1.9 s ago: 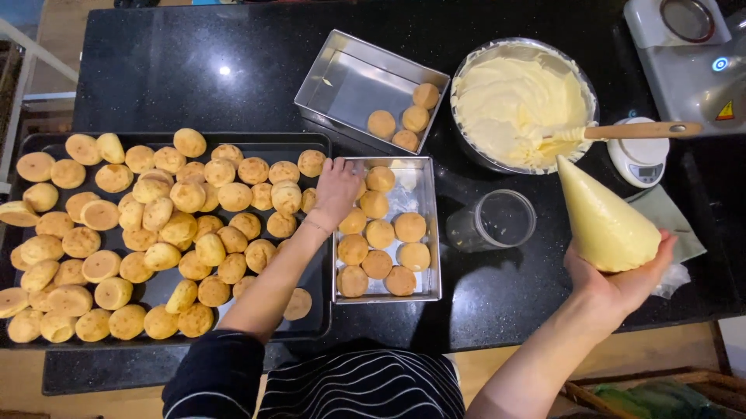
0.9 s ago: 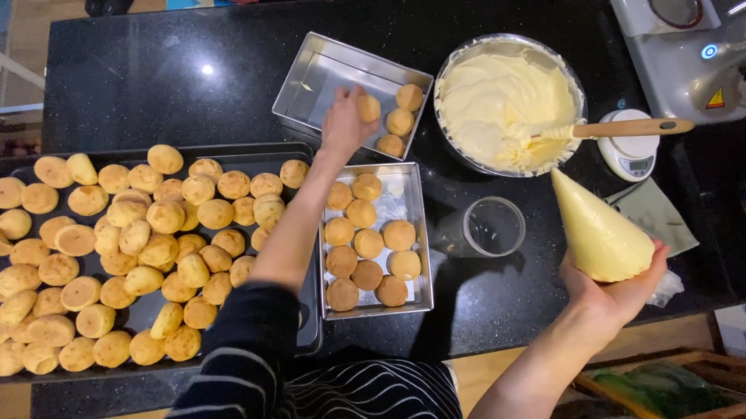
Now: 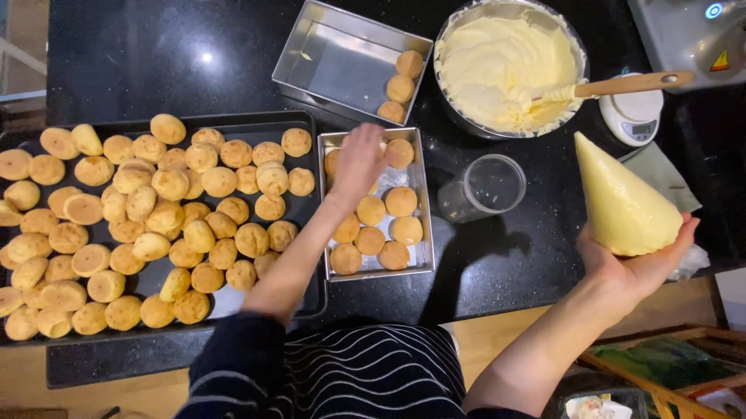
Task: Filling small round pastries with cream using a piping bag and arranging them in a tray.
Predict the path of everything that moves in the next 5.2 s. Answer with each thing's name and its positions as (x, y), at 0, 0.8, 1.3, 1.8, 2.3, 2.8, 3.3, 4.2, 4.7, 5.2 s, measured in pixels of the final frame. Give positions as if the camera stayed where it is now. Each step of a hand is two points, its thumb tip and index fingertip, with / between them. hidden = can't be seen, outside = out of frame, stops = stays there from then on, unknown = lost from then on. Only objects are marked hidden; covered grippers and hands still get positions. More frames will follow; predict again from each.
cream-filled piping bag: (624, 206) (617, 217) (609, 201) (605, 202) (600, 198) (589, 194) (592, 198) (600, 201) stops
round golden pastry: (399, 152) (399, 152) (399, 152) (399, 152) (399, 152) (402, 153) (376, 187) (370, 212) stops
round golden pastry: (371, 209) (371, 209) (371, 209) (373, 196) (352, 87) (345, 85) stops
left hand: (390, 155)/(382, 137) (386, 220)/(370, 191) (367, 187)/(354, 186) (390, 203)/(359, 167) (367, 86)/(344, 66) (413, 168)/(389, 138) (391, 201)/(372, 173) (349, 171)/(355, 162) (368, 182)/(371, 174) (386, 185)/(382, 187)
right hand: (693, 218)/(683, 216) (688, 232)/(679, 230) (677, 210)/(654, 204) (671, 208)/(644, 201) (663, 200)/(644, 201) (647, 193)/(634, 196) (654, 200)/(641, 203) (665, 205)/(646, 207) stops

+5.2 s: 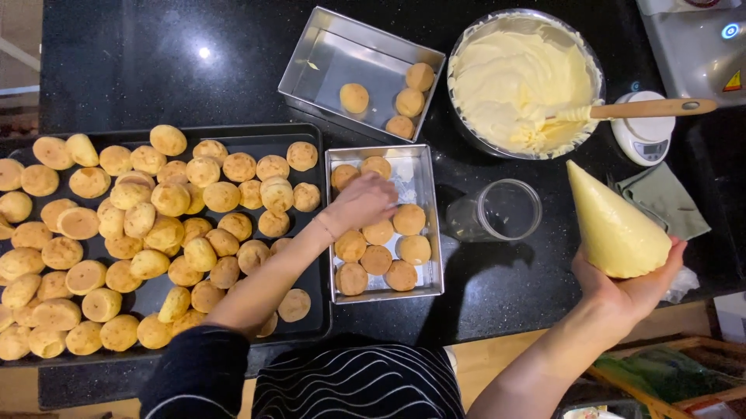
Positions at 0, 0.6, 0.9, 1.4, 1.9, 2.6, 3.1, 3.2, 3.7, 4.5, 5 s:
cream-filled piping bag: (615, 229) (614, 226) (614, 226) (621, 232) (629, 238) (623, 237) (622, 235) (622, 236) (618, 232) (610, 225) (617, 232)
round golden pastry: (378, 229) (378, 229) (378, 229) (378, 229) (378, 229) (378, 229) (408, 167) (411, 166) hidden hidden (374, 169)
round golden pastry: (354, 98) (354, 98) (354, 98) (354, 98) (354, 98) (354, 98) (354, 98) (354, 98) (354, 98) (401, 165) (408, 169)
round golden pastry: (375, 169) (375, 169) (375, 169) (375, 169) (377, 168) (382, 223) (380, 229) stops
left hand: (395, 201)/(390, 203) (392, 173)/(362, 150) (383, 227)/(390, 210) (377, 232)/(394, 207) (386, 171)/(362, 155) (396, 237)/(378, 209) (408, 197)/(419, 184) (412, 180)/(421, 177) (400, 167)/(383, 168) (418, 173)/(394, 153) (379, 156)/(374, 145)
right hand: (682, 236)/(661, 234) (677, 231)/(655, 227) (679, 232)/(656, 227) (690, 242)/(665, 236) (702, 250)/(691, 253) (700, 249)/(688, 251) (697, 245)/(682, 251) (697, 245)/(682, 251) (689, 239)/(676, 244) (676, 230)/(665, 234) (684, 239)/(667, 242)

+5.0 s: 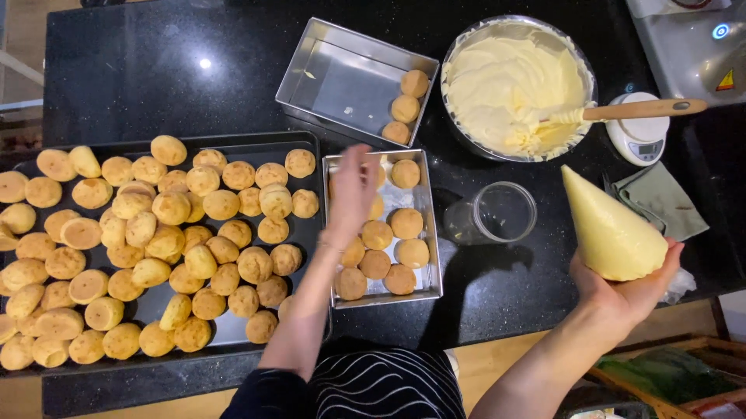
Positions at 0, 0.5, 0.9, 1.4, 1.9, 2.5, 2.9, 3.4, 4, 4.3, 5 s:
cream-filled piping bag: (612, 233) (578, 222) (600, 254) (601, 257) (610, 259) (626, 256) (627, 254) (620, 244) (608, 244) (594, 235) (526, 216)
left hand: (374, 162)/(370, 151) (416, 222)/(411, 209) (397, 202)/(407, 191) (423, 284)/(426, 279) (411, 268)/(420, 261) (376, 254)/(394, 248) (382, 259)/(388, 259) (328, 267)/(324, 258) (379, 270)/(378, 247) (385, 264)/(392, 260) (286, 218)/(260, 210)
right hand: (679, 239)/(662, 242) (641, 225)/(619, 217) (669, 265)/(642, 252) (679, 272)/(654, 258) (688, 272)/(674, 273) (707, 267)/(691, 268) (707, 266)/(688, 263) (695, 254)/(676, 247) (673, 251)/(649, 239) (662, 240)/(635, 227) (588, 202)/(586, 211)

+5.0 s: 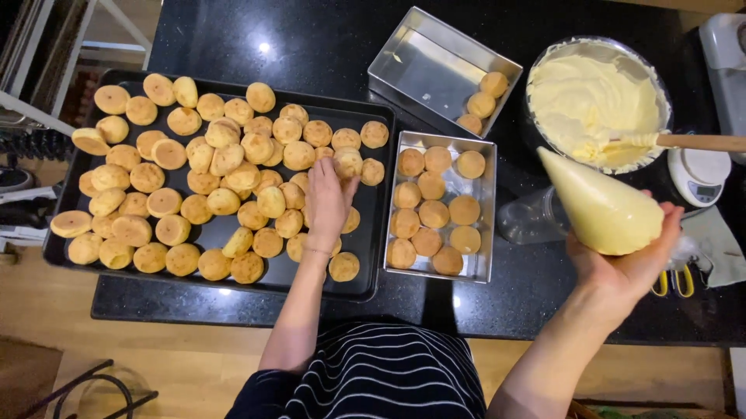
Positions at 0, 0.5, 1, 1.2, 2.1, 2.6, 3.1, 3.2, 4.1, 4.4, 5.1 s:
cream-filled piping bag: (604, 209) (582, 198) (512, 213) (532, 216) (558, 215) (528, 219) (520, 223) stops
round golden pastry: (347, 163) (342, 148) (379, 195) (382, 191) (407, 172) (414, 189) (423, 194) (423, 194) (424, 195) (425, 194) (427, 201)
left hand: (357, 179)/(337, 165) (347, 159)/(332, 142) (367, 204)/(382, 185) (380, 199)/(388, 189) (393, 178)/(400, 163) (401, 185)/(413, 184) (418, 188)/(423, 188) (420, 188)/(425, 186) (416, 191)/(421, 178) (415, 190)/(419, 178) (406, 187)/(428, 177)
right hand: (674, 202)/(669, 211) (661, 186)/(649, 197) (624, 203)/(563, 177) (645, 205)/(599, 194) (675, 218)/(617, 199) (649, 216)/(589, 212) (625, 204)/(564, 234) (626, 201)/(565, 235) (625, 201)/(573, 242) (626, 199)/(577, 238) (633, 199)/(568, 217)

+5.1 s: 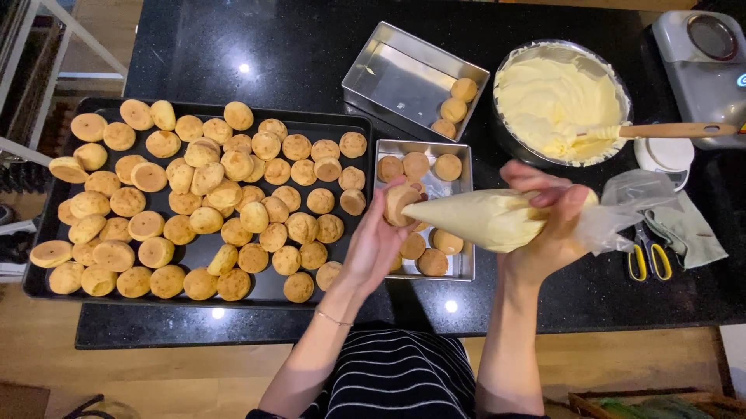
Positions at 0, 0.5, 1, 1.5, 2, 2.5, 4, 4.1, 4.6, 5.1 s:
cream-filled piping bag: (490, 219) (510, 204) (582, 212) (604, 222) (608, 224) (614, 238) (638, 264) (640, 262) (647, 256) (645, 245)
round golden pastry: (402, 205) (422, 188) (426, 158) (430, 172) (435, 186) stops
left hand: (380, 193)/(401, 182) (404, 174)/(422, 165) (423, 146)/(430, 152) (452, 186)/(428, 175) (423, 160)/(422, 157) (414, 184)/(437, 166) (451, 234)/(432, 222) (447, 262)/(431, 236) (449, 261)/(428, 220) (452, 239)/(435, 229)
right hand: (585, 187)/(530, 209) (612, 178)/(561, 192) (666, 211)/(641, 215) (695, 230)/(665, 235) (708, 231)/(679, 235) (720, 249)/(690, 251) outside/(717, 279) outside/(719, 276) outside/(725, 267) outside/(727, 255)

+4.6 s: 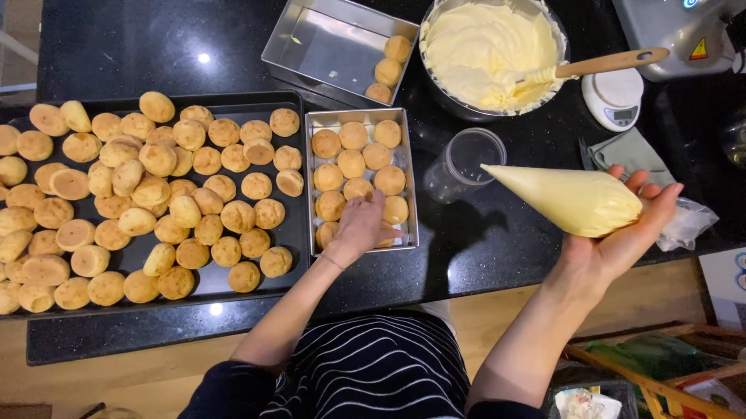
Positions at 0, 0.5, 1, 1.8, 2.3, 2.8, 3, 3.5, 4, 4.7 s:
cream-filled piping bag: (577, 200) (574, 189) (551, 195) (550, 189) (552, 198) (547, 199) (552, 197) (528, 187) (460, 181) (426, 190)
round browned pastry: hidden hidden (356, 217) (361, 221) (363, 221) hidden hidden hidden (352, 192) (340, 184)
left hand: (403, 230)/(379, 192) (398, 208)/(383, 200) (372, 231)/(361, 235) (356, 223)/(353, 216) (359, 224)/(372, 214) (400, 234)/(388, 206) (398, 232)/(386, 210) (359, 224)/(375, 213) (335, 190)/(345, 175) (305, 171)/(335, 158)
right hand: (677, 189)/(650, 200) (675, 176)/(651, 188) (647, 182)/(628, 194) (647, 178)/(626, 188) (651, 189)/(629, 198) (647, 189)/(627, 199) (648, 187)/(628, 198) (624, 169)/(607, 178) (559, 149)/(518, 164) (522, 150)/(473, 175)

